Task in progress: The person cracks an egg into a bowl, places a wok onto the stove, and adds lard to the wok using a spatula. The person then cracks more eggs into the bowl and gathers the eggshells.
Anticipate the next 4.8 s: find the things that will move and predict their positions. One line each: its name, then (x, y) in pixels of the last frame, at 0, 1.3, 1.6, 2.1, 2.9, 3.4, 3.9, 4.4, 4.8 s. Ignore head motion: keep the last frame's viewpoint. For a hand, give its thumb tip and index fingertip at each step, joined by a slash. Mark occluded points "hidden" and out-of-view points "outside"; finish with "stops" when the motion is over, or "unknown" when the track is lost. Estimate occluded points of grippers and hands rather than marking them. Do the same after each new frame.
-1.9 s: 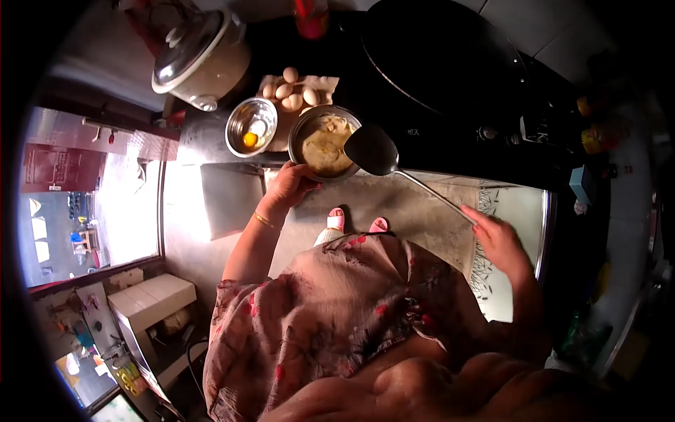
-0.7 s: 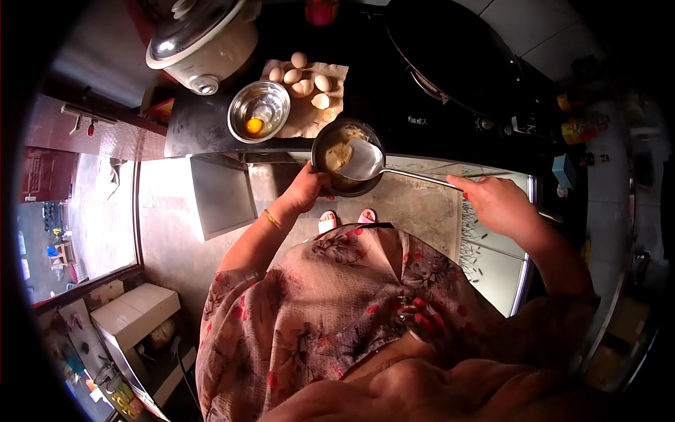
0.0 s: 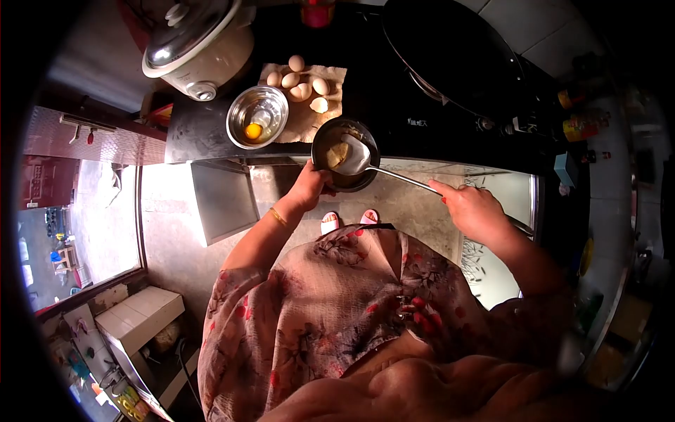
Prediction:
steel bowl of lard: (345, 154) (352, 133) (349, 135) (346, 136) (342, 129) (340, 134) (344, 144) (348, 144) (336, 127)
long metal spatula: (409, 180) (512, 102) (516, 95) (522, 93) (453, 130) (433, 139) (432, 148) (430, 150) (426, 150)
lump of lard: (337, 155) (456, 53) (459, 61) (451, 56) stops
left hand: (331, 177)/(335, 164) (333, 156)/(344, 153) (330, 159)/(340, 156) (327, 157)/(338, 151) (322, 159)/(330, 146) (318, 163)/(326, 147) (318, 167)/(328, 157) (323, 164)/(332, 156) (327, 153)/(329, 139)
right hand: (452, 203)/(435, 182) (541, 156)/(537, 128) (548, 148)/(541, 116) (556, 153)/(550, 118) (519, 176)/(507, 152) (510, 176)/(486, 150) (511, 177)/(482, 151) (499, 173)/(477, 150) (479, 177)/(465, 156)

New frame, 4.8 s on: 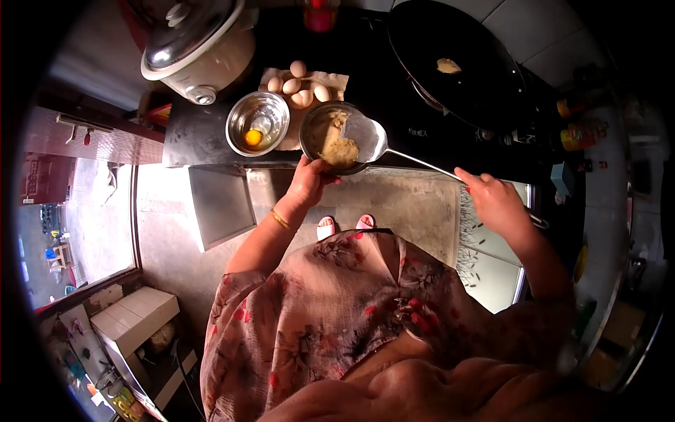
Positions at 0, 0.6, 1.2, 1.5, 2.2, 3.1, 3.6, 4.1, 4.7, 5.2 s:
steel bowl of lard: (335, 137) (331, 123) (333, 135) (333, 146) (327, 147) (422, 187) (530, 241) (552, 246) (559, 242) (559, 242)
long metal spatula: (424, 164) (414, 170) (478, 109) (507, 100) (492, 99) (493, 123) stops
lump of lard: (342, 151) (340, 135) (421, 35) (473, 52) hidden hidden hidden hidden hidden hidden
left hand: (326, 163)/(328, 148) (334, 152)/(331, 135) (325, 160)/(332, 148) (320, 167)/(330, 163) (312, 169)/(320, 161) (403, 202)/(411, 202) (532, 247)/(529, 247) (551, 255)/(551, 254) (455, 234)/(453, 228) (279, 238)/(288, 221)
right hand: (475, 191)/(462, 170) (455, 201)/(448, 184) (503, 185)/(504, 168) (530, 162)/(533, 137) (518, 153)/(519, 124) (497, 265)/(495, 250) (524, 316)/(524, 308) (517, 337)/(517, 330) (506, 277)/(501, 270) (380, 225)/(373, 216)

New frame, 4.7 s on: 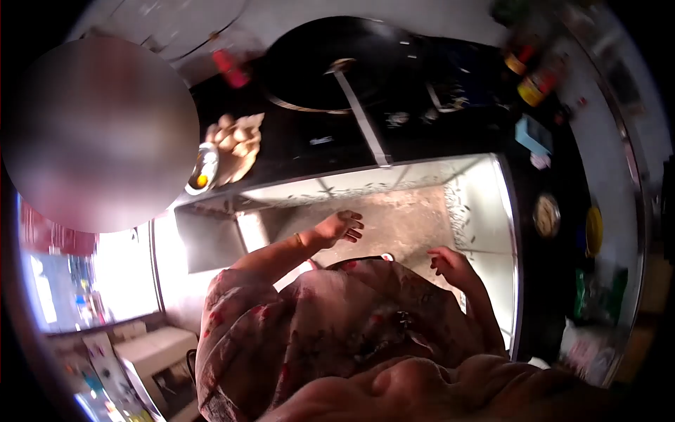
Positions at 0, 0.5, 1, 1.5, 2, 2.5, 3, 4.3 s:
pale egg: (241, 135) (241, 135) (242, 134) (245, 130) (251, 137) (258, 145) (252, 153) hidden
left hand: (357, 223)/(362, 219) (201, 241)/(209, 229) (195, 177)/(193, 163) (225, 143)/(226, 135) (223, 142)/(223, 135) (222, 142)/(225, 139) (228, 146)/(232, 142) (228, 141)/(234, 130)
right hand: (435, 261)/(429, 254) (257, 220)/(254, 214) (240, 140)/(236, 128) (239, 134)/(237, 123) (235, 144)/(234, 130) (246, 148)/(246, 138) (244, 153)/(245, 147) (246, 140)/(243, 127)

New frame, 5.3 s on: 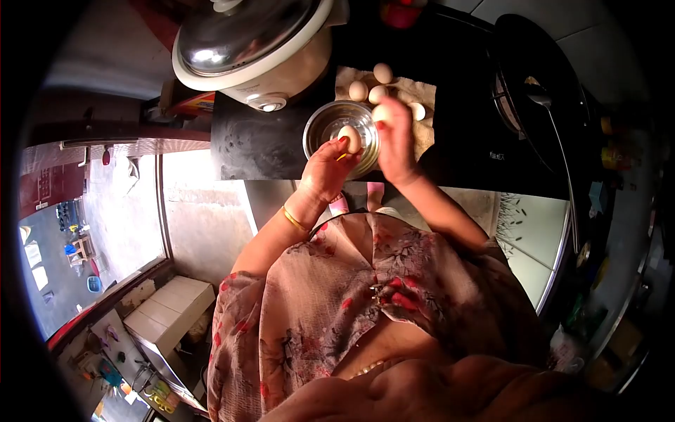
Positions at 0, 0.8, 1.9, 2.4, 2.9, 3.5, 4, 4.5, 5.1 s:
pale egg: (380, 114) (375, 133) hidden hidden hidden hidden (364, 136) (389, 129) (382, 137)
brown egg: (349, 139) (338, 141) (343, 138) (345, 135) (345, 132) (342, 130) (346, 131) (325, 119) (328, 122)
left hand: (340, 140)/(348, 137) (324, 142)/(339, 133) (342, 151)/(341, 129) (343, 147)/(337, 129) (341, 146)/(338, 126) (340, 144)/(334, 127) (325, 147)/(332, 123) (319, 141)/(329, 101) (330, 140)/(334, 115)
right hand: (379, 121)/(384, 99) (378, 117)/(363, 113) (346, 146)/(345, 133) (344, 142)/(346, 130) (342, 139)/(344, 126) (339, 138)/(340, 125) (353, 137)/(345, 123) (372, 127)/(355, 101) (365, 138)/(359, 119)

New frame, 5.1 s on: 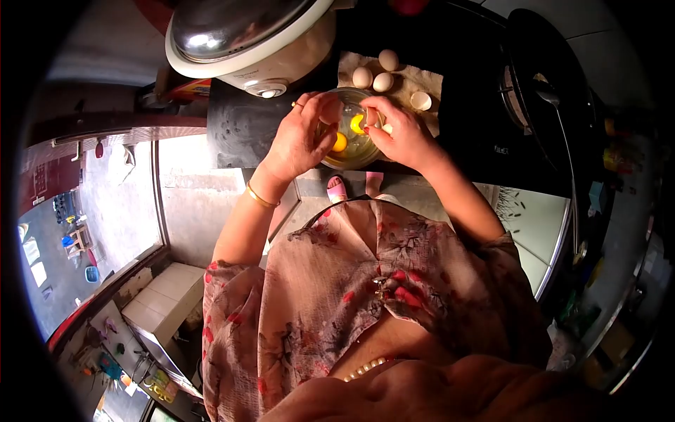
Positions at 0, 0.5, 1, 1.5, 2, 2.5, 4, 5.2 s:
pale egg: (388, 129) (381, 140) (375, 152) (406, 134) (437, 110) (463, 91) (366, 148) hidden
brown egg: (331, 111) (334, 104) (359, 125) (394, 107) (431, 80) hidden (436, 78) (436, 78)
brown egg: (388, 60) (388, 60) (388, 60) (388, 60) (393, 58) (399, 55) (343, 128) (342, 119)
left hand: (333, 130)/(338, 104) (328, 116)/(330, 92) (351, 137)/(353, 117) (384, 125)/(385, 98) (399, 60)/(389, 48) (399, 62)/(400, 46) (330, 135)/(337, 120) (336, 134)/(335, 108)
right hand: (370, 129)/(364, 109) (378, 115)/(371, 89) (362, 132)/(358, 106) (396, 112)/(391, 89) (430, 82)/(430, 72) (474, 76)/(456, 77) (347, 137)/(341, 120) (343, 128)/(340, 110)

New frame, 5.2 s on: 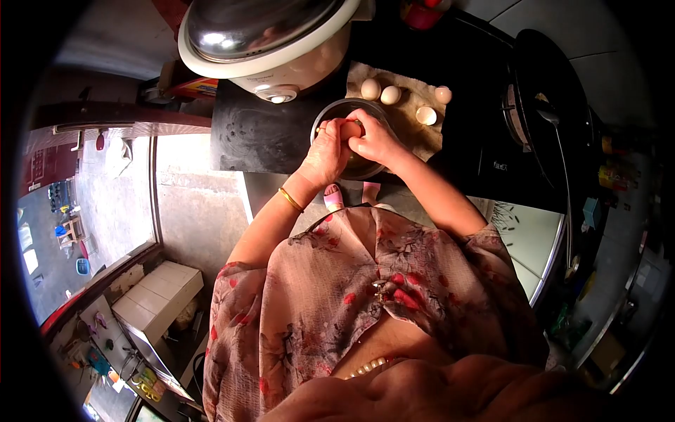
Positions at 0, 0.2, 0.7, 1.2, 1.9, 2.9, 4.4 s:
pale egg: hidden hidden hidden (378, 138) (413, 141) (389, 132) (391, 155)
brown egg: (350, 130) (351, 129) (348, 129) (344, 126) (369, 122) (379, 125) (381, 128)
left hand: (343, 144)/(344, 119) (343, 143)/(345, 118) (338, 138)/(346, 119) (333, 136)/(349, 112) (346, 135)/(375, 101) (354, 128)/(377, 115) (368, 130)/(392, 109)
right hand: (351, 139)/(348, 121) (351, 138)/(349, 121) (355, 139)/(352, 122) (371, 138)/(360, 113) (400, 134)/(398, 102) (373, 136)/(373, 112) (379, 139)/(373, 114)

